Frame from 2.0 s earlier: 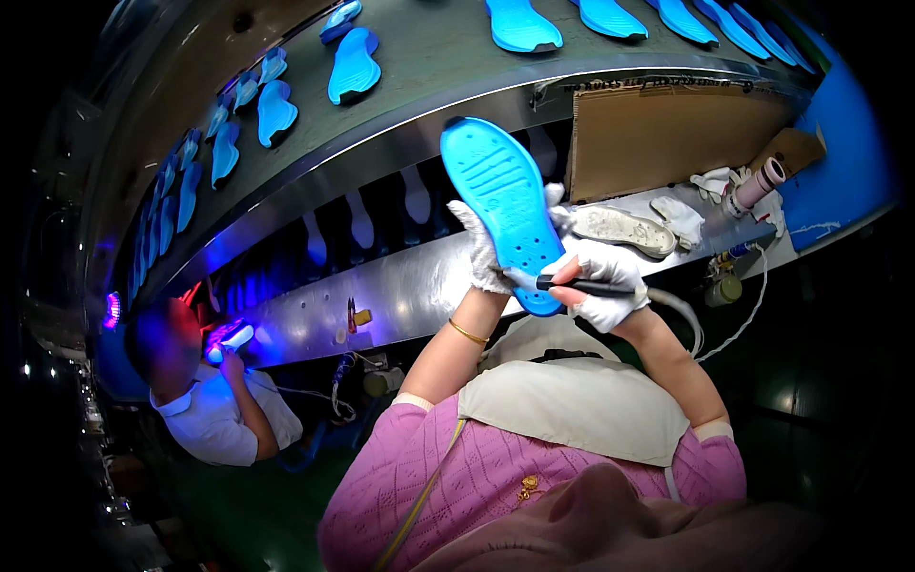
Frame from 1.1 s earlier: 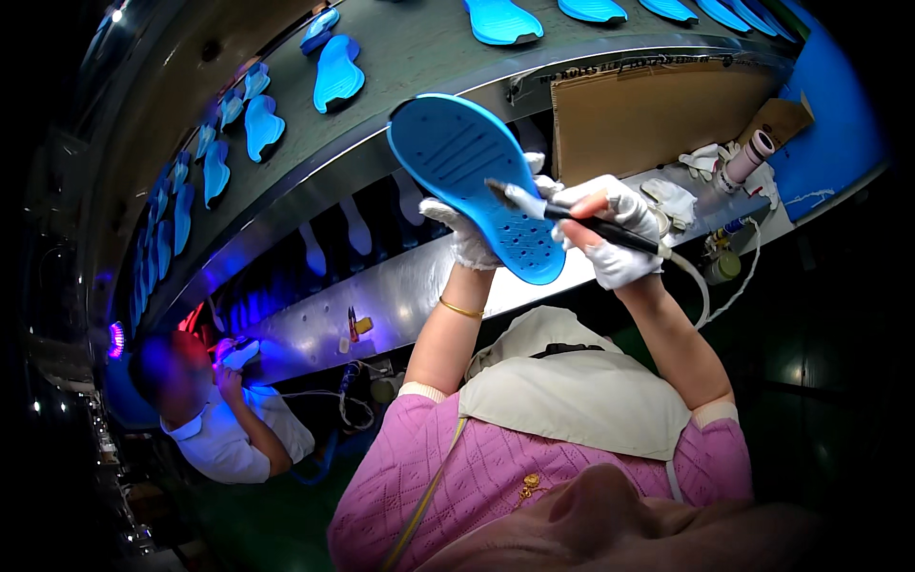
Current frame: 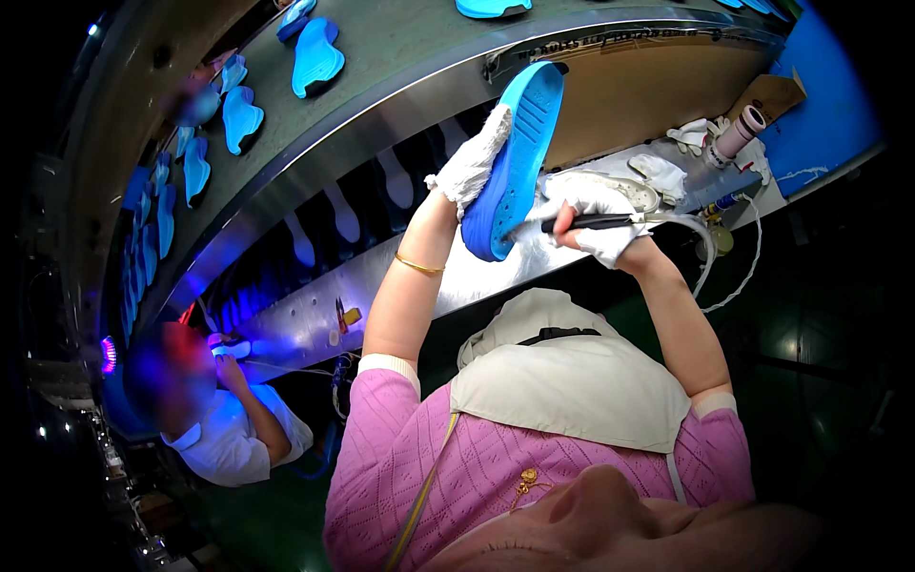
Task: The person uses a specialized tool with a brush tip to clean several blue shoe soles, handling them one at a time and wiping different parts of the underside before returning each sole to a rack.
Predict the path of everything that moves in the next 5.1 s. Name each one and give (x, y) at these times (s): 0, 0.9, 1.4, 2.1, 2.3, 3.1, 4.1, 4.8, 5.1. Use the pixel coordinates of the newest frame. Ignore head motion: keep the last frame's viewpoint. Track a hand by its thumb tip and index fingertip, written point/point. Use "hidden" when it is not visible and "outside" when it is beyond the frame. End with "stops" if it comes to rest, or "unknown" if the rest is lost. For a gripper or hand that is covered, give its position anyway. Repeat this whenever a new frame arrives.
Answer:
black-handled brush with hose: (580, 223) (613, 204) (602, 222) (563, 268) (593, 225) (573, 258) (586, 250) (654, 180) (615, 214)
blue shoe sole: (515, 162) (507, 223) (567, 223) (513, 194) (521, 198) (514, 165) (566, 232) (562, 247) (529, 234)
left hand: (499, 110)/(531, 128) (456, 163)/(514, 176) (497, 174)/(552, 170) (442, 153)/(508, 145) (435, 163)/(517, 146) (437, 171)/(515, 132) (520, 158)/(546, 178) (508, 173)/(569, 205) (484, 169)/(544, 186)
right hand: (561, 248)/(562, 240) (594, 208)/(604, 194) (571, 220)/(582, 206) (548, 269)/(550, 258) (565, 232)/(568, 227) (559, 265)/(562, 257) (560, 279)/(563, 270) (634, 174)/(637, 170) (595, 217)/(602, 214)

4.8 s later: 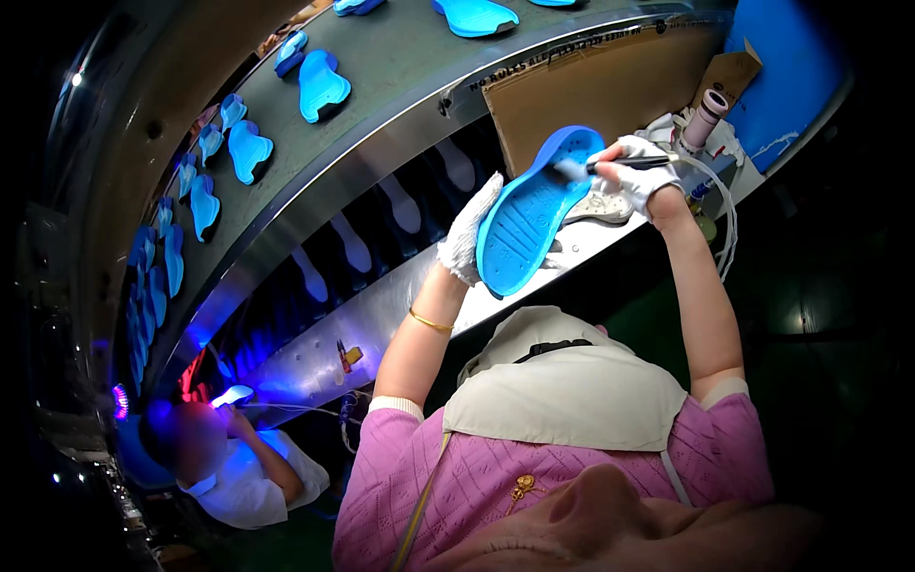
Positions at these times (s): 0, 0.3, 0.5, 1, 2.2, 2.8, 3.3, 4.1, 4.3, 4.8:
black-handled brush with hose: (618, 164) (585, 195) (577, 227) (590, 199) (562, 215) (520, 222) (551, 254) (526, 268) (539, 240) (531, 252)
blue shoe sole: (535, 210) (506, 203) (481, 187) (382, 47) stops
blue shoe sole: (322, 84) (322, 84) (322, 84) (322, 84) (478, 266) (498, 249) (491, 255) (414, 197) (410, 187) (482, 181)
left hand: (490, 178)/(548, 200) (470, 177)/(524, 187) (442, 170)/(493, 172) (422, 98)/(428, 72) (407, 213)/(488, 198) (425, 211)/(478, 192) (434, 231)/(503, 221) (362, 231)/(448, 160) (359, 229)/(449, 158) (460, 160)/(496, 171)
right hand: (599, 162)/(602, 159) (569, 201)/(573, 196) (571, 233)/(566, 229) (573, 208)/(580, 202) (538, 223)/(548, 207) (505, 228)/(508, 212) (534, 259)/(537, 250) (514, 274)/(516, 266) (524, 252)/(527, 241) (521, 269)/(520, 264)

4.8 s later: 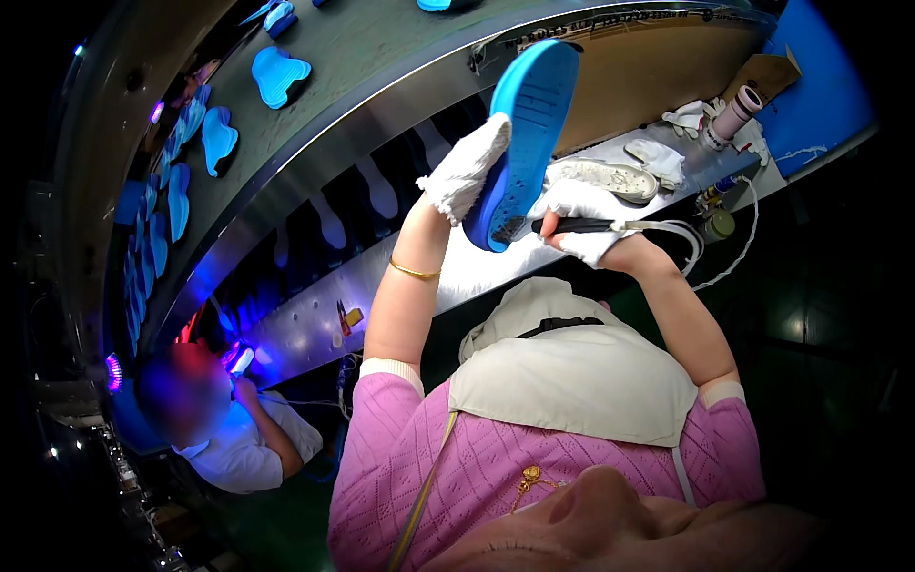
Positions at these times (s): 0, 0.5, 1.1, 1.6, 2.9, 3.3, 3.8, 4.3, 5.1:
black-handled brush with hose: (566, 226) (576, 199) (605, 199) (593, 203) (567, 256) (585, 238) (565, 243) (576, 225) (632, 170)
blue shoe sole: (522, 146) (512, 168) (494, 203) (537, 213) (488, 143) (495, 137) (529, 142) (556, 185) (554, 194)
left hand: (505, 122)/(536, 136) (513, 124)/(529, 145) (456, 170)/(512, 166) (484, 186)/(533, 176) (429, 178)/(500, 134) (426, 159)/(506, 123) (456, 129)/(517, 130) (520, 140)/(547, 159) (493, 164)/(567, 178)
right hand: (554, 242)/(554, 237) (561, 220)/(568, 215) (582, 204)/(592, 189) (572, 207)/(577, 197) (551, 263)/(548, 254) (565, 251)/(569, 244) (550, 252)/(553, 244) (556, 250)/(559, 239) (610, 176)/(614, 169)

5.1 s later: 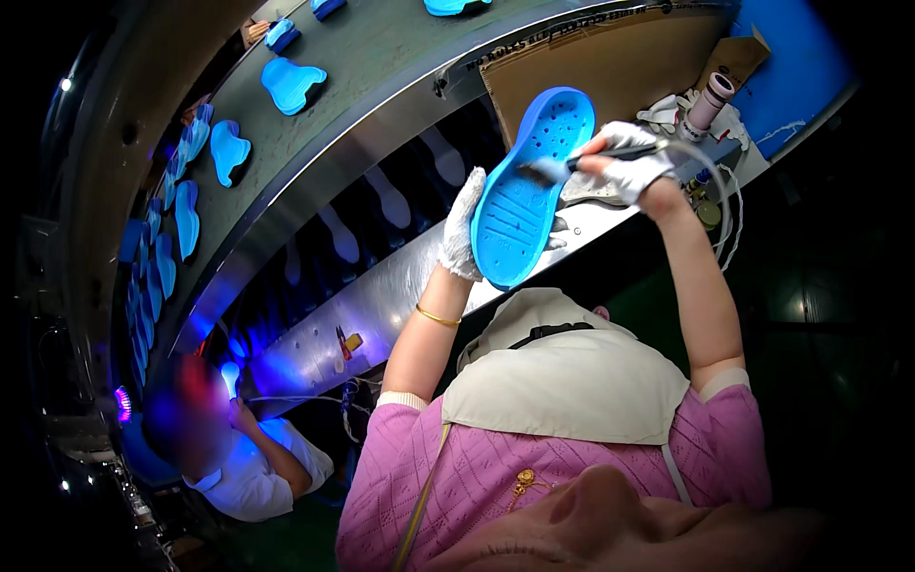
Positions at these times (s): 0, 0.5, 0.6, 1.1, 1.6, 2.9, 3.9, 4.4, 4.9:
black-handled brush with hose: (600, 159) (573, 196) (577, 175) (577, 159) (604, 167) (612, 185) (531, 206) (526, 268) (559, 248)
blue shoe sole: (529, 187) (509, 188) (515, 186) (498, 175) (359, 41) (372, 21) stops
blue shoe sole: (292, 84) (292, 84) (292, 84) (292, 84) (292, 84) (288, 133) (508, 247) (489, 252) (476, 222)
left hand: (474, 167)/(543, 175) (451, 187)/(515, 182) (457, 186)/(524, 175) (450, 182)/(515, 170) (317, 69)/(388, 32) (211, 178)/(231, 161) (425, 206)/(490, 177) (411, 197)/(487, 175) (424, 228)/(490, 202)
right hand: (580, 167)/(584, 160) (549, 203)/(557, 195) (547, 174)/(556, 169) (560, 165)/(563, 157) (584, 171)/(591, 161) (600, 185)/(604, 170) (508, 209)/(517, 187) (507, 270)/(515, 264) (540, 255)/(542, 245)

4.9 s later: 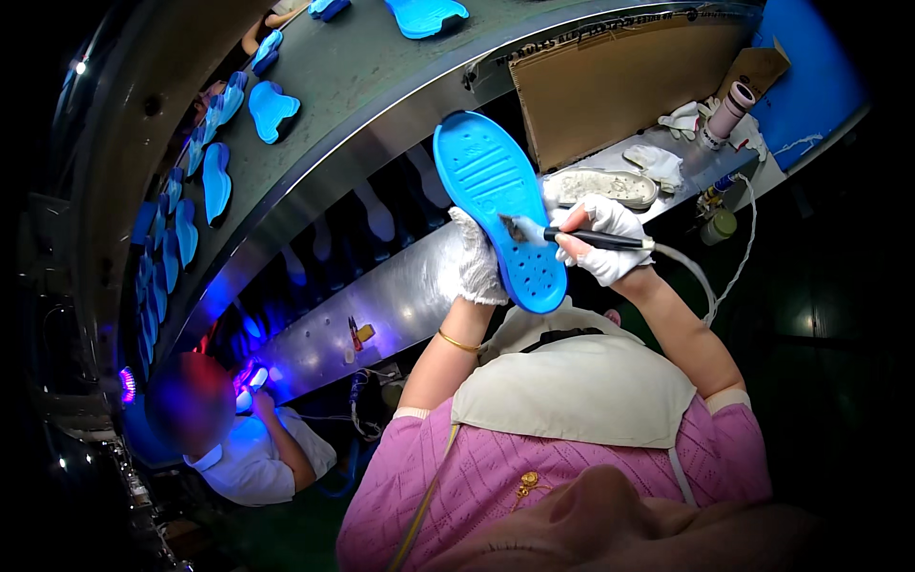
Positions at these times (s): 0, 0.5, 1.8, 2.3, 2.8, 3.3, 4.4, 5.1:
black-handled brush with hose: (579, 237) (557, 260) (582, 222) (592, 208) (601, 206) (590, 211) (588, 233) (576, 246)
blue shoe sole: (500, 209) (441, 187) (529, 177) (514, 176) (501, 220) (540, 215) (495, 162) (494, 146)
left hand: (450, 211)/(514, 191) (389, 222)/(474, 147) (532, 140)/(541, 155) (507, 141)/(524, 152) (462, 197)/(508, 190) (482, 184)/(538, 174) (439, 192)/(505, 148) (430, 165)/(503, 131)
right hand: (560, 243)/(563, 234) (543, 270)/(546, 261) (566, 247)/(568, 241) (578, 229)/(582, 223) (580, 214)/(588, 199) (567, 212)/(573, 199) (567, 242)/(569, 235) (562, 252)/(564, 243)

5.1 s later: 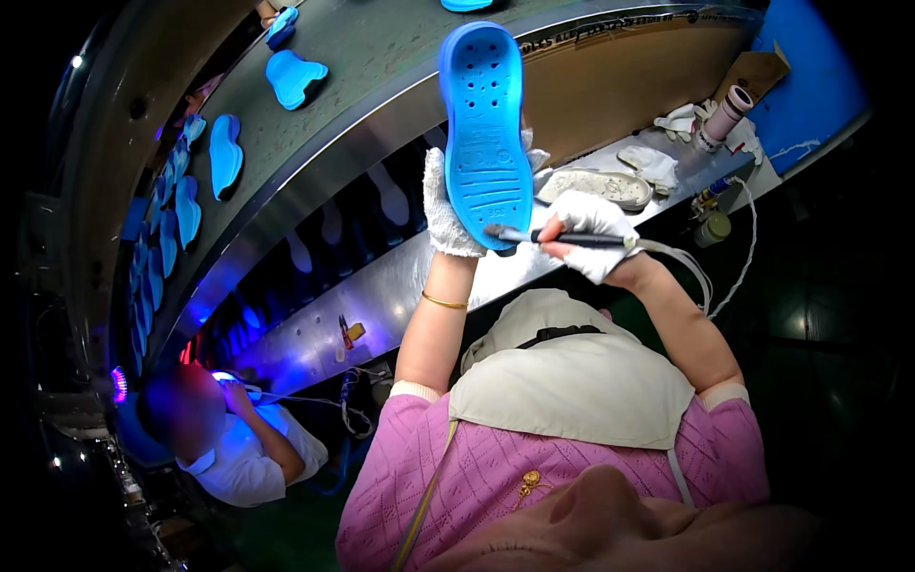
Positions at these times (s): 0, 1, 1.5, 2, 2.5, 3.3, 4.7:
black-handled brush with hose: (565, 237) (576, 232) (577, 224) (596, 209) (596, 185) (626, 205) (548, 185)
blue shoe sole: (486, 137) (546, 192) (557, 197) (523, 191) (511, 177) (373, 20) (373, 20)
blue shoe sole: (295, 77) (295, 77) (295, 77) (295, 77) (295, 77) (295, 77) (499, 251)
left hand: (424, 155)/(496, 124) (509, 152)/(535, 168) (521, 158)/(547, 179) (481, 160)/(539, 174) (469, 160)/(516, 164) (397, 55)/(407, 44) (412, 207)/(485, 179)
right hand: (551, 243)/(553, 234) (557, 261)/(555, 250) (561, 246)/(562, 235) (576, 221)/(581, 211) (589, 192)/(587, 187) (603, 215)/(613, 209) (519, 188)/(525, 178)

